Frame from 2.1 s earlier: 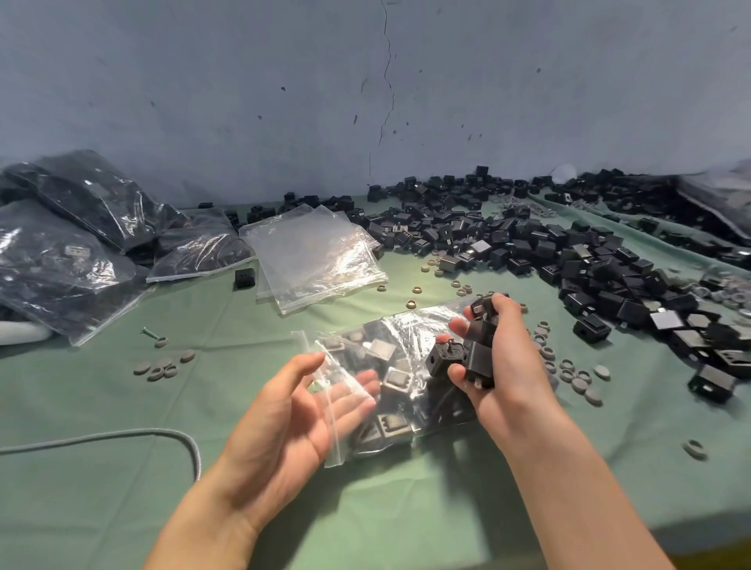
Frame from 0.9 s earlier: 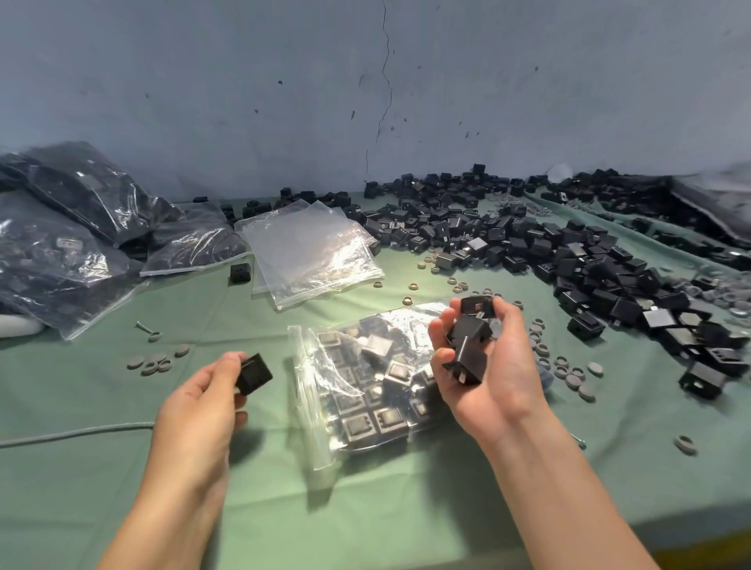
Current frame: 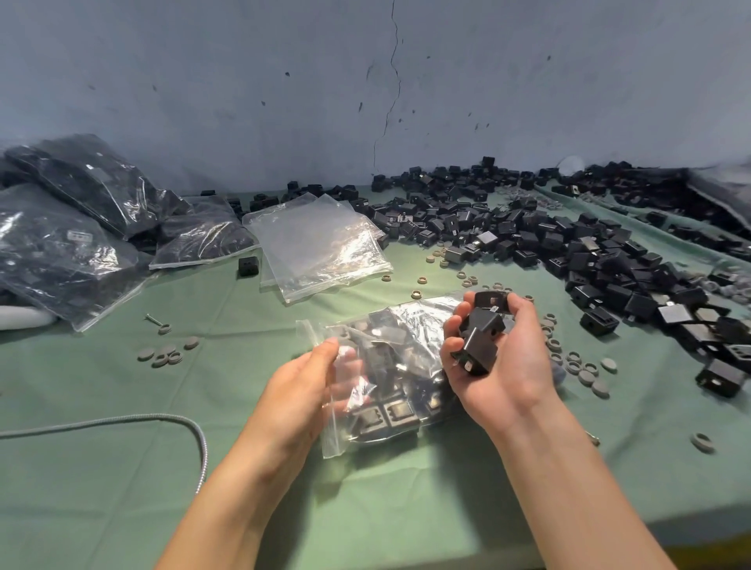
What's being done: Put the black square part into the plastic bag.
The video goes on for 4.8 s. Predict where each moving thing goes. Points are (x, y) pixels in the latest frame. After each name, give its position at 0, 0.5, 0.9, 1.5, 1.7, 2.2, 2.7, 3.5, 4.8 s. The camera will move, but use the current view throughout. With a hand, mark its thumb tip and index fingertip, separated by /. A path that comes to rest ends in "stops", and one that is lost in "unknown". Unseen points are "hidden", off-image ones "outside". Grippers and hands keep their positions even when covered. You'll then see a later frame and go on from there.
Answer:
clear zip bag of black parts: (417, 370) (419, 373) (421, 370) (423, 368) (430, 366) (430, 366) (424, 368) (425, 365) (445, 358)
black square part: (492, 301) (452, 296) (435, 305) (430, 304) (408, 305) (329, 300) (312, 348) hidden hidden
black square part: (483, 326) (452, 326) (438, 335) (435, 335) (420, 341) (398, 358) (490, 317) (505, 310) (349, 337)
black square part: (476, 354) (455, 359) (441, 368) (439, 370) (432, 375) (417, 393) (487, 348) (499, 339) hidden
left hand: (341, 340)/(362, 355) (343, 339)/(352, 344) (356, 337)/(363, 343) (349, 334)/(362, 339) (282, 321)/(284, 311) (331, 315)/(325, 288) (311, 347)/(309, 342) (344, 339)/(357, 342) (341, 323)/(340, 320)
right hand: (495, 290)/(462, 292) (457, 280)/(424, 301) (436, 290)/(407, 313) (429, 290)/(401, 313) (414, 285)/(380, 320) (379, 293)/(360, 329) (487, 280)/(467, 289) (506, 280)/(489, 285) (328, 362)/(332, 290)

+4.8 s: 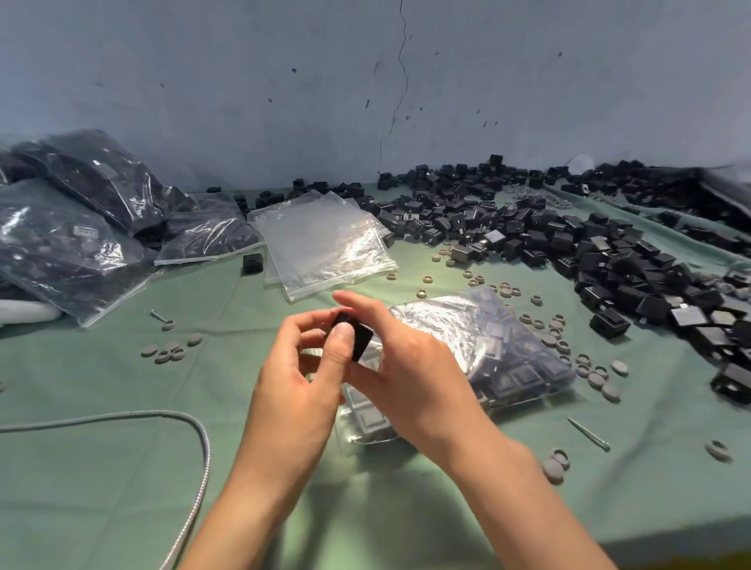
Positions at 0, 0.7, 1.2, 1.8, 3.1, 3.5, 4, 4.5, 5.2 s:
clear zip bag of black parts: (452, 358) (452, 358) (431, 372) (434, 371) (421, 386) (421, 386) (410, 394) (425, 391) (429, 382)
black square part: (353, 336) (312, 369) hidden hidden hidden hidden hidden hidden hidden
black square part: hidden (489, 355) (497, 350) (490, 346) (327, 337) (318, 382) hidden hidden hidden
left hand: (345, 321)/(344, 318) (309, 352)/(318, 355) (300, 329)/(340, 357) (355, 349)/(364, 352) (333, 349)/(326, 327) (314, 383)/(330, 363) (352, 386)/(358, 379) (359, 366)/(358, 373) (355, 379)/(359, 385)
right hand: (331, 360)/(336, 287) (495, 307)/(483, 292) (505, 303)/(494, 287) (495, 296)/(484, 283) (399, 290)/(369, 290) (482, 297)/(465, 281) (490, 302)/(477, 286) (500, 302)/(484, 287) (472, 319)/(465, 298)

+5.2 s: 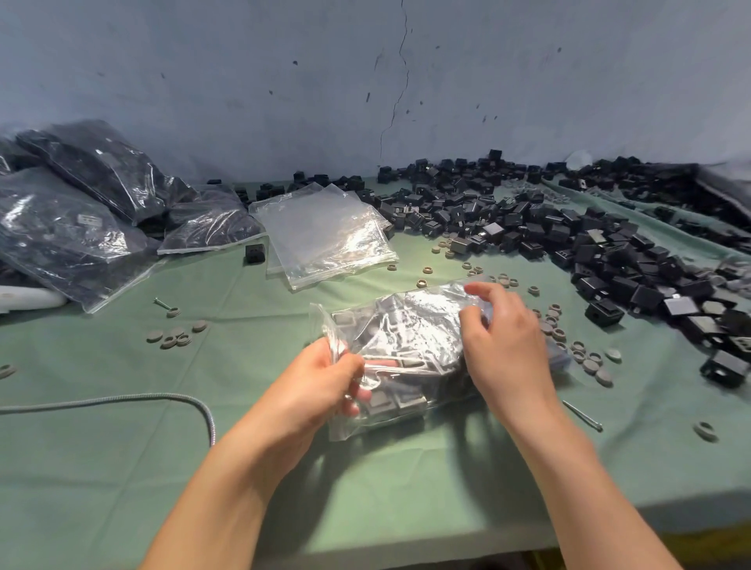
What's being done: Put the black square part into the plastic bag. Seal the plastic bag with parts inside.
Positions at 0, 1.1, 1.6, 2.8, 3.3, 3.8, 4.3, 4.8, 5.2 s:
clear zip bag of black parts: (432, 355) (438, 349) (437, 349) (435, 339) (433, 342) (442, 333) (449, 326) (436, 328) (435, 329)
left hand: (358, 362)/(362, 367) (352, 328)/(359, 345) (320, 346)/(324, 374) (329, 356)/(335, 383) (313, 355)/(317, 377) (294, 308)/(310, 325) (316, 309)/(319, 329) (315, 304)/(315, 329) (312, 315)/(318, 336)
right hand: (471, 305)/(464, 285) (434, 309)/(434, 288) (514, 301)/(521, 266) (464, 290)/(465, 252) (508, 286)/(512, 249) (425, 285)/(415, 262) (358, 295)/(349, 281) (342, 310)/(337, 304) (343, 311)/(336, 304)

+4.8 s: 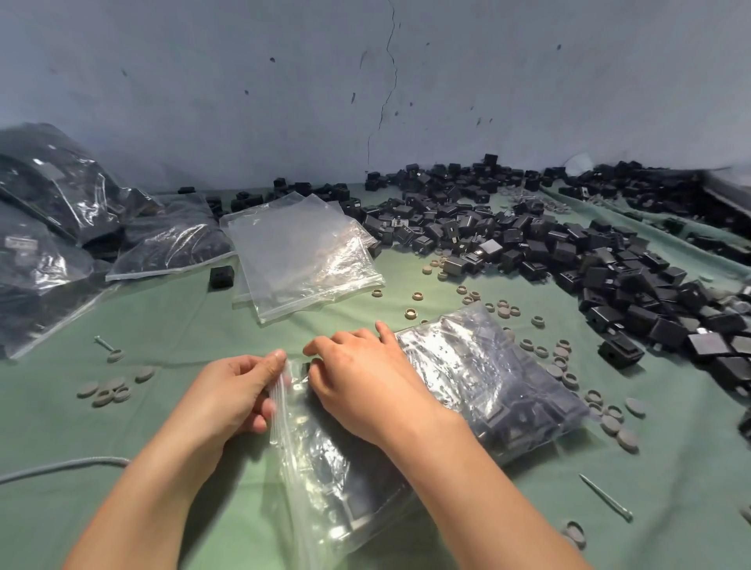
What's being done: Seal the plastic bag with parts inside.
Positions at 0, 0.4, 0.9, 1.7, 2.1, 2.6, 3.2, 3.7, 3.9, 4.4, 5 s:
left hand: (284, 347)/(284, 376) (279, 361)/(287, 385) (282, 365)/(287, 386) (280, 359)/(283, 375) (273, 362)/(279, 381) (276, 375)/(275, 405) (276, 367)/(275, 403) (277, 368)/(275, 407) (283, 372)/(274, 412) (283, 379)/(271, 418) (285, 387)/(274, 425)

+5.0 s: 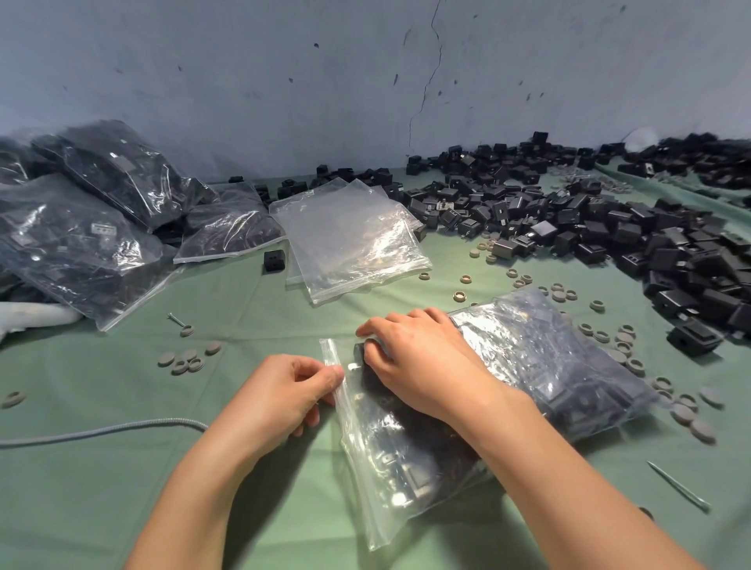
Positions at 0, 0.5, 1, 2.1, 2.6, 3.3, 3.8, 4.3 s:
left hand: (342, 363)/(333, 398) (344, 372)/(337, 398) (343, 369)/(335, 403) (355, 461)/(365, 489) (381, 496)/(377, 539) (380, 501)/(374, 553) (386, 500)/(381, 553) (389, 501)/(381, 556)
right hand: (366, 336)/(358, 328) (367, 334)/(359, 327) (367, 335)/(357, 326) (387, 525)/(386, 499) (386, 509)/(407, 520) (380, 519)/(403, 523) (393, 512)/(397, 520) (387, 518)/(402, 523)

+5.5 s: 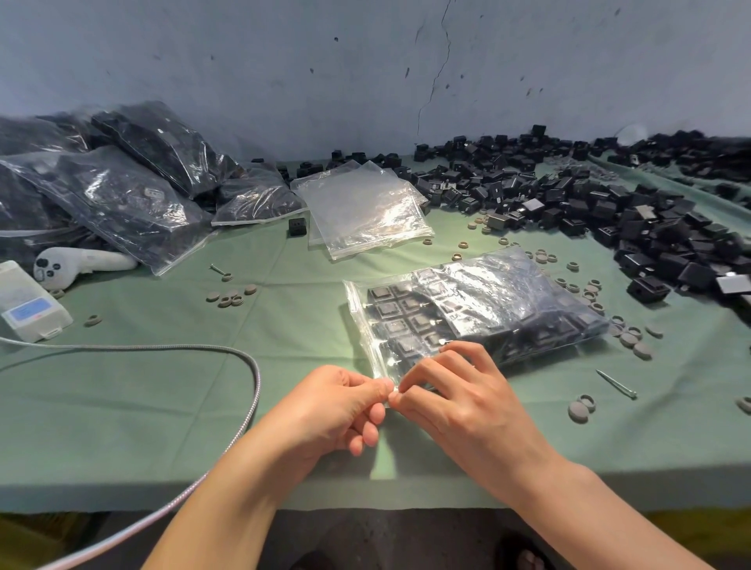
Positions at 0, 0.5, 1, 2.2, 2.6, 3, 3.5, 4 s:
left hand: (397, 384)/(393, 408) (399, 384)/(394, 407) (398, 384)/(394, 408) (385, 391)/(377, 402) (387, 378)/(383, 397) (388, 379)/(378, 400) (384, 371)/(376, 396) (379, 355)/(372, 374)

